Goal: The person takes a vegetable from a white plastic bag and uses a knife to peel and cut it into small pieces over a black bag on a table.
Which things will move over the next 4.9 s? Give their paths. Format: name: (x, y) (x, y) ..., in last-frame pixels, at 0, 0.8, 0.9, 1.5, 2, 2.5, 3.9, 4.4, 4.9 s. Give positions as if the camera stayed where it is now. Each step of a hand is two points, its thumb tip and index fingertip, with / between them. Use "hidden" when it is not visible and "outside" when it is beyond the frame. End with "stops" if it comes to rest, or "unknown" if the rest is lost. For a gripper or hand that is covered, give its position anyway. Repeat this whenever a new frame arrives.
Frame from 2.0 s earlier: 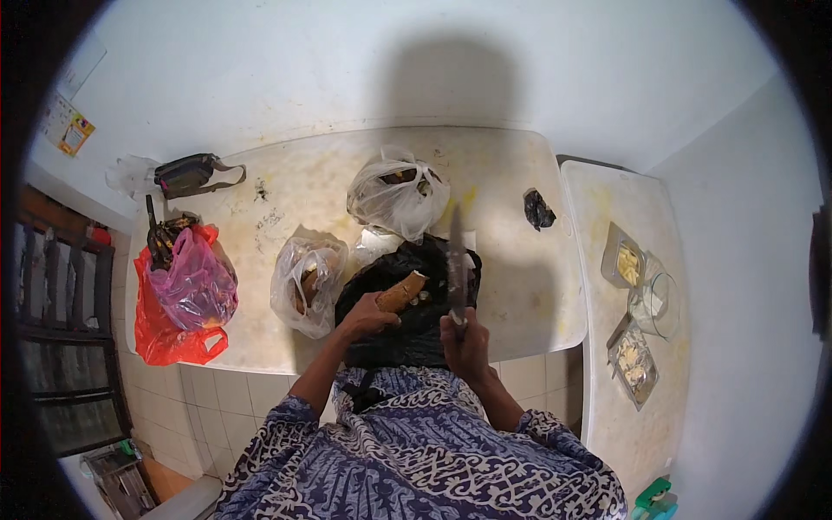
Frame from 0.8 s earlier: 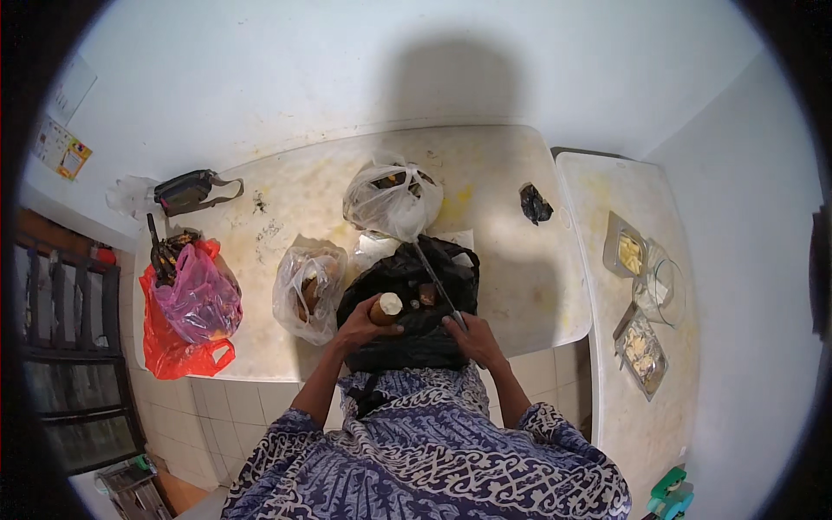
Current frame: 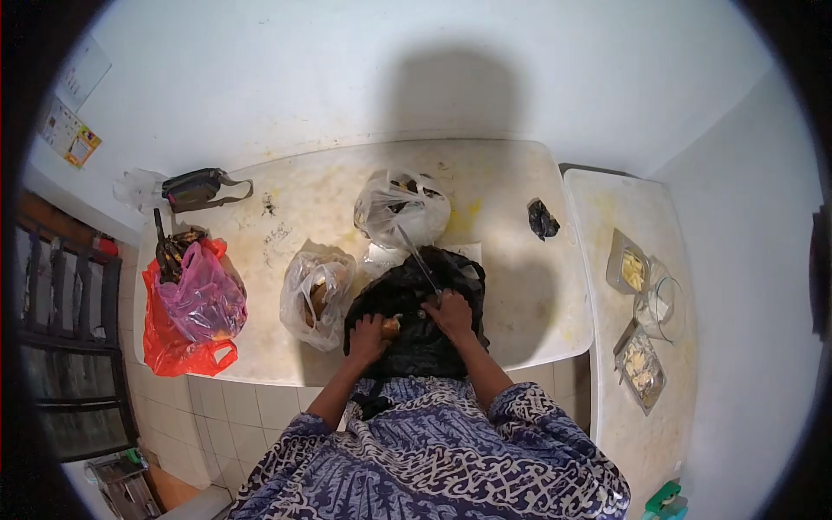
large kitchen knife: (421, 264) (454, 266) (437, 275) (466, 255) (390, 275) (383, 279) (378, 314) (402, 325) (422, 325)
short cassava chunk: (428, 305) (385, 290) (375, 283) (379, 276) (381, 281) (372, 288) (350, 298) (360, 285) (372, 281)
left hand: (388, 340)/(380, 316) (378, 279)/(394, 275) (357, 265)/(379, 263) (349, 263)/(392, 254) (360, 266)/(398, 259) (394, 288)/(394, 276) (342, 287)/(374, 267) (356, 287)/(378, 250) (396, 280)/(386, 263)
right hand: (424, 301)/(442, 299) (448, 312)/(452, 309) (440, 316)/(442, 311) (432, 325)/(435, 317) (407, 328)/(415, 318) (410, 330)/(419, 320) (396, 350)/(406, 343) (432, 369)/(443, 366) (451, 369)/(463, 364)

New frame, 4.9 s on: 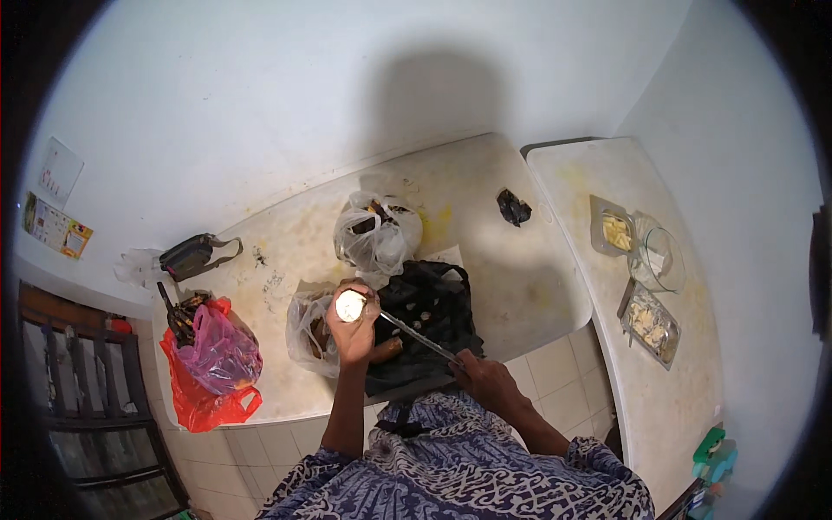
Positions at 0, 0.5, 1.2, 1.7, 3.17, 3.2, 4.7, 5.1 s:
large kitchen knife: (416, 335) (419, 332) (421, 338) (422, 330) (454, 264) (451, 264) (373, 301) (385, 289)
short cassava chunk: (351, 307) (361, 299) (366, 306) (373, 299) (382, 313) stops
left hand: (375, 301)/(364, 287) (388, 296)/(376, 279) (391, 305)/(379, 283) (404, 308)/(383, 278) (375, 310)/(389, 296) (372, 310)/(385, 296) (389, 322)/(381, 295) (375, 321)/(386, 304)
right hand: (452, 370)/(463, 363) (445, 370)/(457, 364) (448, 376)/(457, 373) (444, 366)/(454, 362) (431, 310)/(441, 307) (431, 311)/(441, 307) (412, 336)/(405, 306) (423, 325)/(405, 318)

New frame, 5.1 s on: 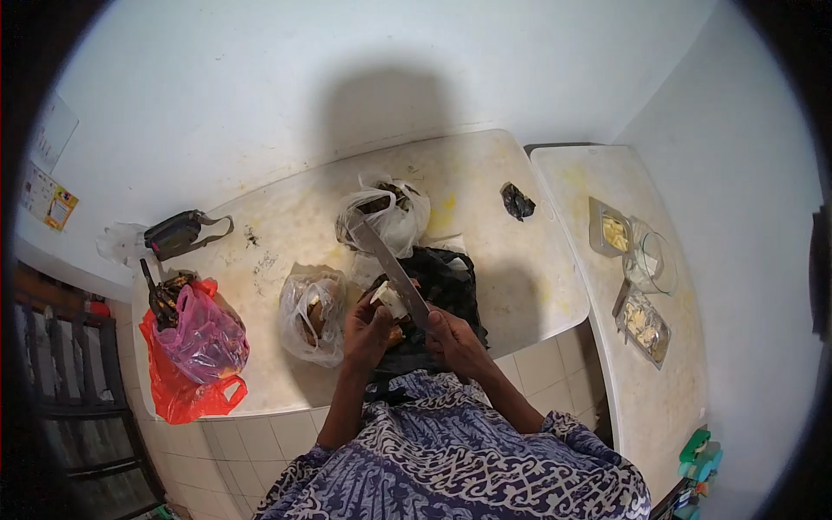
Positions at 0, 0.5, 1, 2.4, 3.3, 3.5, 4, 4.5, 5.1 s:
left hand: (383, 305)/(392, 288) (378, 298)/(392, 278) (376, 296)/(383, 274) (401, 309)/(387, 286) (391, 304)/(382, 283) (393, 304)/(381, 281) (392, 304)/(381, 282) (386, 303)/(382, 279) (383, 298)/(383, 274)
right hand: (435, 310)/(412, 304) (440, 309)/(419, 309) (426, 324)/(423, 311) (422, 323)/(415, 289) (420, 323)/(412, 292) (417, 321)/(411, 291) (418, 321)/(409, 297) (425, 310)/(414, 290) (422, 310)/(413, 286)

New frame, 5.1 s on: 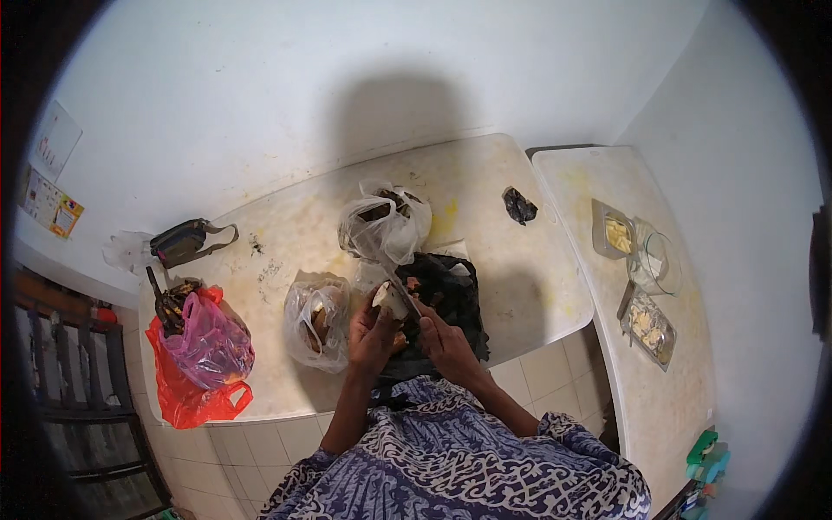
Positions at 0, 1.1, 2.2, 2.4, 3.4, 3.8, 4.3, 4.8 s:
large kitchen knife: (399, 287) (426, 277) (392, 280) (399, 280) (400, 275) (397, 286) (412, 273) (395, 286)
short cassava chunk: (389, 299) (387, 301) (396, 306) (399, 306) (401, 307) (401, 311) (398, 309) (392, 307)
left hand: (384, 305)/(385, 280) (388, 310)/(378, 281) (402, 320)/(392, 290) (403, 320)/(393, 288) (405, 322)/(400, 290) (404, 321)/(400, 296) (395, 315)/(400, 292) (388, 314)/(390, 294)
right hand: (423, 316)/(415, 292) (447, 316)/(449, 295) (420, 325)/(417, 286) (424, 321)/(416, 288) (427, 317)/(416, 293) (426, 322)/(421, 293) (432, 308)/(420, 305) (419, 322)/(413, 293)

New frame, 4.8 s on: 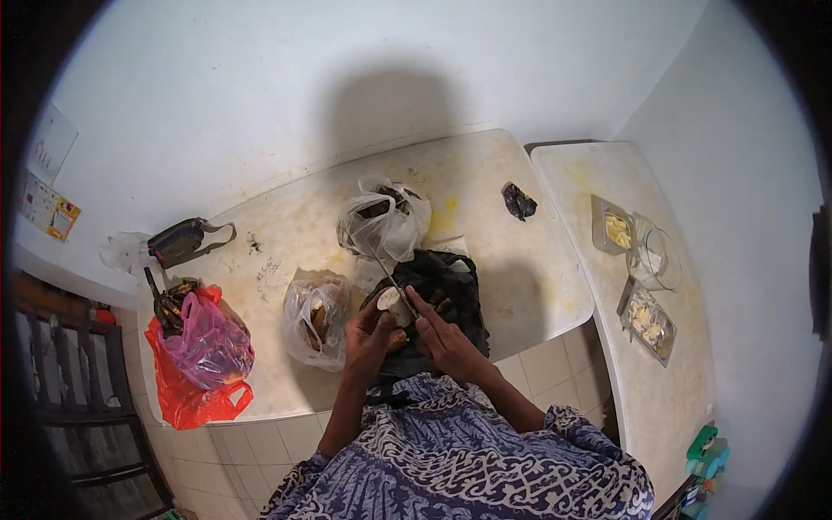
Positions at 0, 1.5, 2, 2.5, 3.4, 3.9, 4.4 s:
short cassava chunk: (393, 304) (388, 313) (376, 303) (380, 300) (387, 305) (391, 306) (386, 297)
left hand: (388, 311)/(390, 291) (376, 309)/(392, 293) (364, 308)/(373, 284) (370, 304)/(378, 286) (382, 310)/(383, 290) (394, 319)/(383, 288) (382, 304)/(383, 283)
right hand: (420, 320)/(414, 291) (420, 315)/(412, 287) (431, 309)/(431, 290) (419, 325)/(416, 285) (419, 314)/(410, 288) (424, 313)/(412, 290) (436, 314)/(434, 281)

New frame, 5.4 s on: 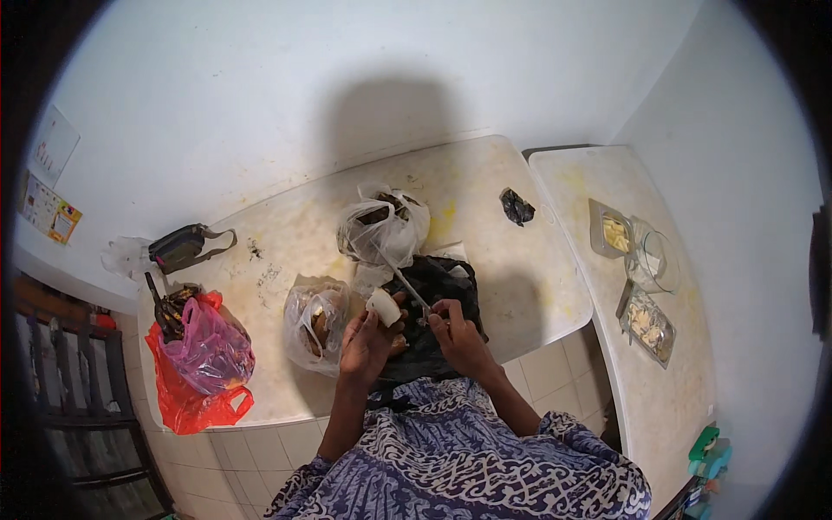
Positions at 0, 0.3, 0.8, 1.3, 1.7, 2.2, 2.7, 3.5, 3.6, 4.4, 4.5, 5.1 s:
large kitchen knife: (407, 285) (388, 305) (378, 309) (374, 300) (373, 285) (374, 294) (396, 295) (379, 293) (376, 293) (393, 283) (408, 280) (378, 293)
left hand: (370, 309)/(385, 292) (372, 312)/(378, 291) (373, 312)/(375, 289) (379, 313)/(385, 297) (382, 317)/(385, 301) (370, 308)/(379, 291) (371, 308)/(387, 297) (373, 309)/(380, 293) (373, 308)/(380, 293) (390, 315)/(388, 294) (395, 316)/(391, 292) (381, 306)/(385, 291)
right hand: (434, 316)/(435, 298) (420, 333)/(424, 301) (415, 337)/(410, 301) (411, 337)/(406, 298) (408, 327)/(403, 294) (416, 329)/(408, 298) (428, 323)/(420, 291) (416, 330)/(407, 299) (416, 330)/(408, 298) (421, 322)/(415, 294) (429, 316)/(426, 293) (413, 324)/(410, 290)

